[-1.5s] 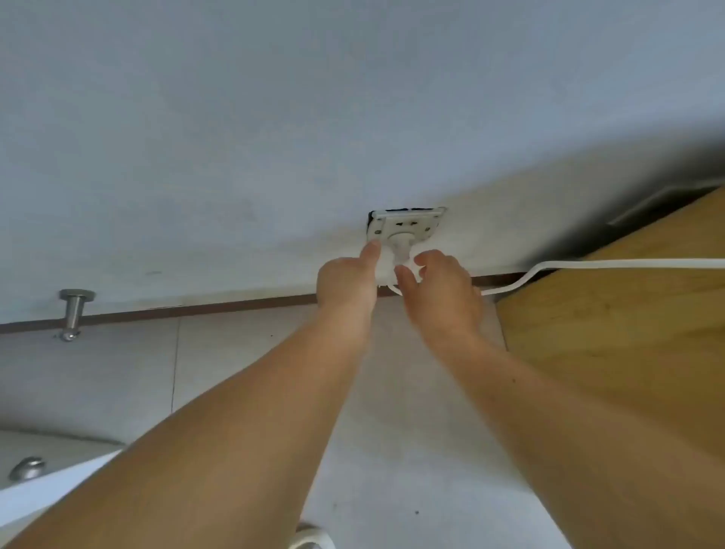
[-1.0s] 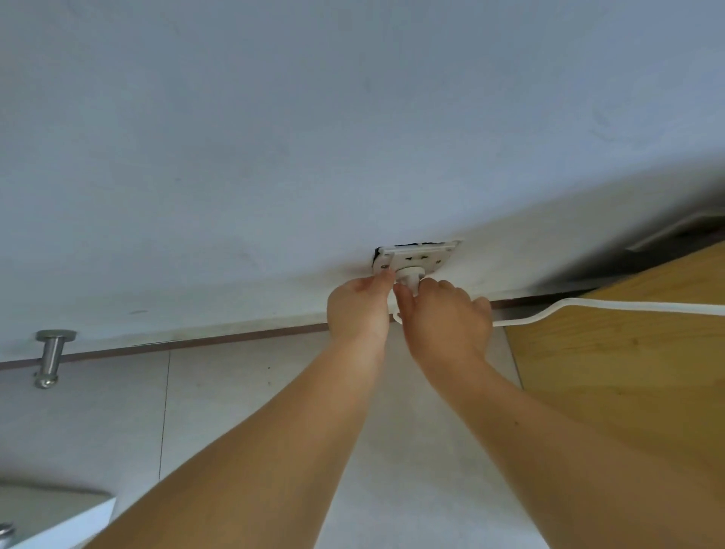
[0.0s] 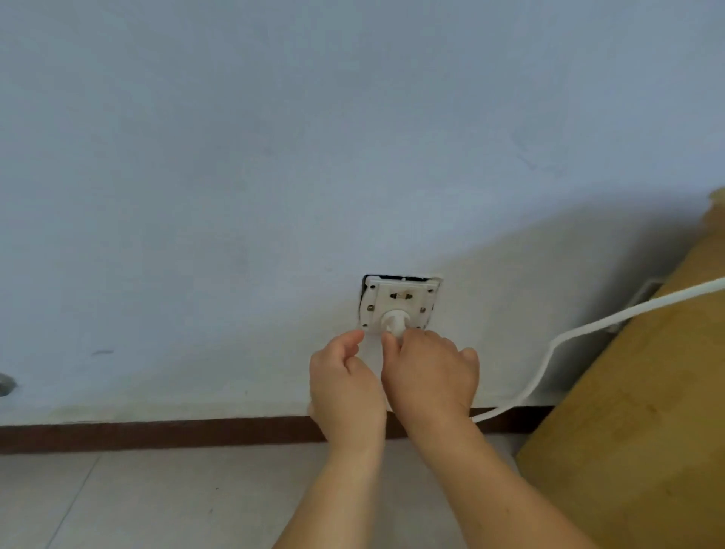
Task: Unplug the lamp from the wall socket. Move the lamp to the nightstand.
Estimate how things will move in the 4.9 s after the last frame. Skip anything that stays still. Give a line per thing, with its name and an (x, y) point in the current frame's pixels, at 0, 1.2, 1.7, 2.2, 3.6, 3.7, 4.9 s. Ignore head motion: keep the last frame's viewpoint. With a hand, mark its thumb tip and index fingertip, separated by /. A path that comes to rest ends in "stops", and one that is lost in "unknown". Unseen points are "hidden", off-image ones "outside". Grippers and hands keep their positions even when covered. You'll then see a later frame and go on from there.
white plug with cord: (395, 323) (396, 319) (407, 358) (516, 312) hidden hidden hidden
left hand: (343, 360)/(363, 329) (347, 342)/(372, 308) (348, 342)/(373, 307) (478, 337)/(512, 317) unknown
right hand: (392, 325)/(403, 347) (395, 318)/(404, 357) (398, 359)/(411, 397) (505, 318)/(488, 352) unknown

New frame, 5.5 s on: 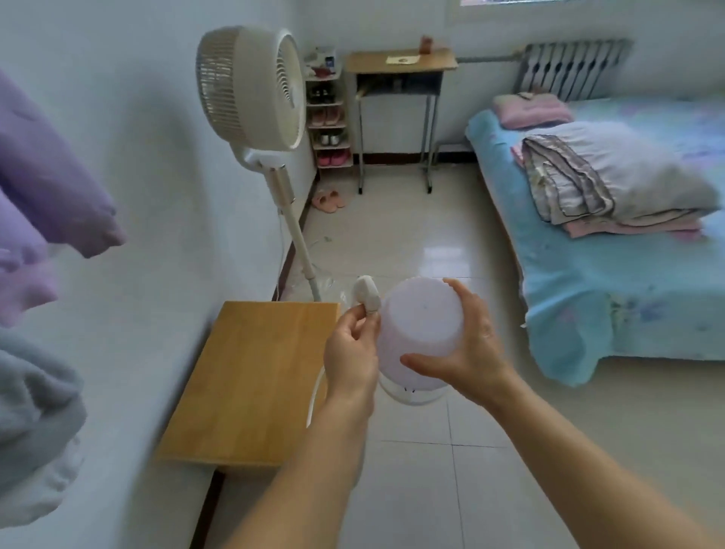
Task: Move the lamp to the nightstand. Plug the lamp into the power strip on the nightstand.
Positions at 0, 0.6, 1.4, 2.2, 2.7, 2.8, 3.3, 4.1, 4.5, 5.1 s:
white plug with cord: (366, 292) outside outside outside outside outside outside outside outside outside
white table lamp with pleated shade: (418, 334) outside outside outside outside outside outside outside outside outside
left hand: (377, 308)/(386, 300) outside outside outside outside outside outside outside outside outside
right hand: (403, 361)/(442, 281) outside outside outside outside outside outside outside outside outside

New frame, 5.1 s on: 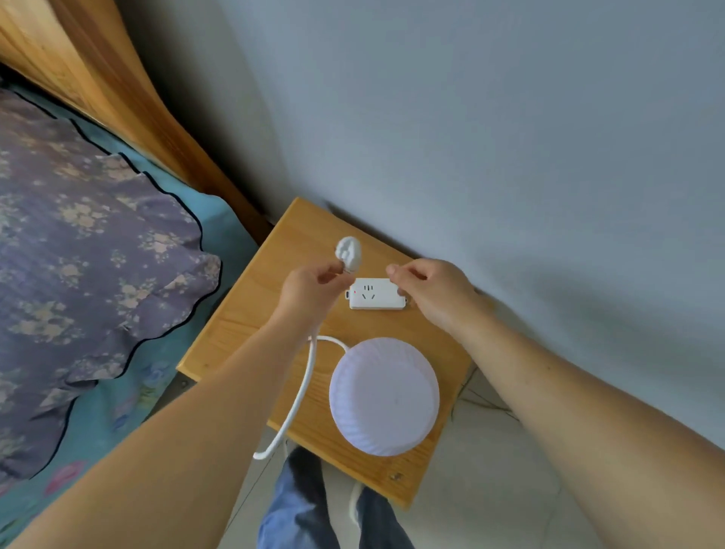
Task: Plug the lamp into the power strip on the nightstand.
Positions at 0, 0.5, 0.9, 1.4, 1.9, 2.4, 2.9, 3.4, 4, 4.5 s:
white plug with cord: (349, 251) (381, 272) (377, 271) (359, 258) (375, 266) (388, 269) (380, 268) stops
small white power strip: (376, 294) (376, 294) (374, 291) (359, 263) (374, 266) (383, 267) stops
left hand: (353, 269)/(353, 270) (351, 282)/(351, 271) (363, 302)/(367, 268) (350, 272)/(348, 243) (368, 279)/(357, 253) (368, 282)/(364, 248) stops
right hand: (388, 264)/(390, 282) (377, 267)/(379, 289) (374, 271)/(378, 288) (356, 258)/(363, 268) (373, 268)/(382, 268) (386, 272)/(392, 274) (379, 269)/(389, 274) (374, 264)/(383, 256) stops

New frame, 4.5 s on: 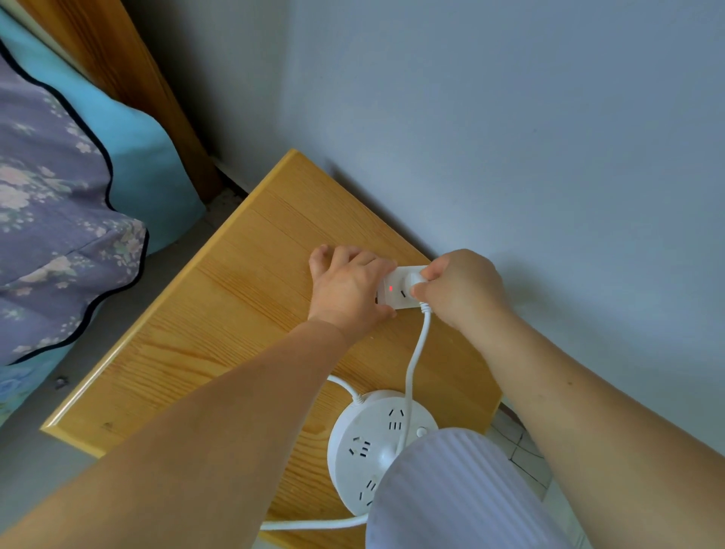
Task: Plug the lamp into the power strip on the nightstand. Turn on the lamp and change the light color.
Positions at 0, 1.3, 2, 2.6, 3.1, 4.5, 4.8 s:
white plug with cord: (416, 283) (418, 285) (415, 287) (416, 285) (411, 290) (429, 316) (429, 316)
left hand: (396, 307)/(393, 258) (398, 308)/(392, 260) (396, 308)/(391, 259) (396, 309)/(391, 261) (398, 312)/(394, 263) (337, 457)/(345, 429) outside/(344, 524)
right hand: (415, 282)/(426, 272) (418, 279)/(426, 267) (416, 281)/(419, 284) (414, 286)/(417, 289) (411, 285)/(417, 281) (528, 460)/(523, 488) (523, 510)/(522, 528)

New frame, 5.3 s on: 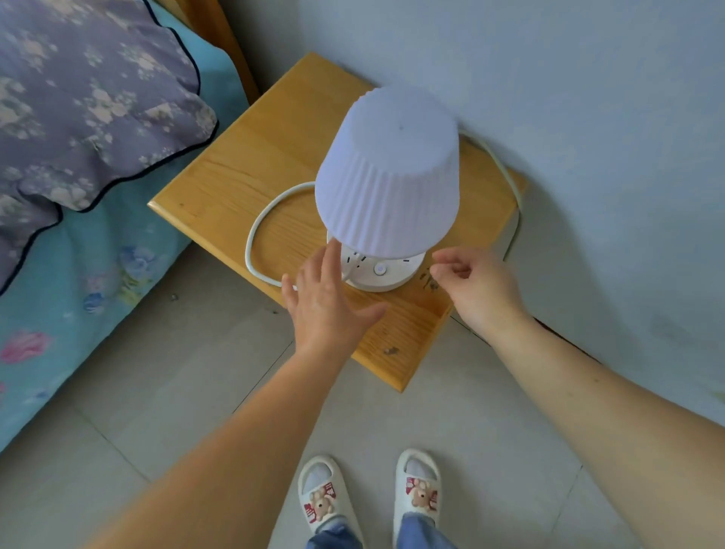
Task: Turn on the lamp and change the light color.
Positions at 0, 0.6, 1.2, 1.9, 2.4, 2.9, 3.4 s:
left hand: (388, 300)/(337, 235) (419, 284)/(347, 215) (426, 284)/(342, 215) (425, 285)/(345, 214) (422, 281)/(344, 215) (421, 279)/(345, 215) (423, 288)/(342, 215)
right hand: (435, 262)/(432, 252) (425, 211)/(414, 225) (407, 205)/(399, 203) (402, 210)/(400, 202) (411, 202)/(402, 208) (406, 205)/(402, 209) (416, 196)/(402, 202)

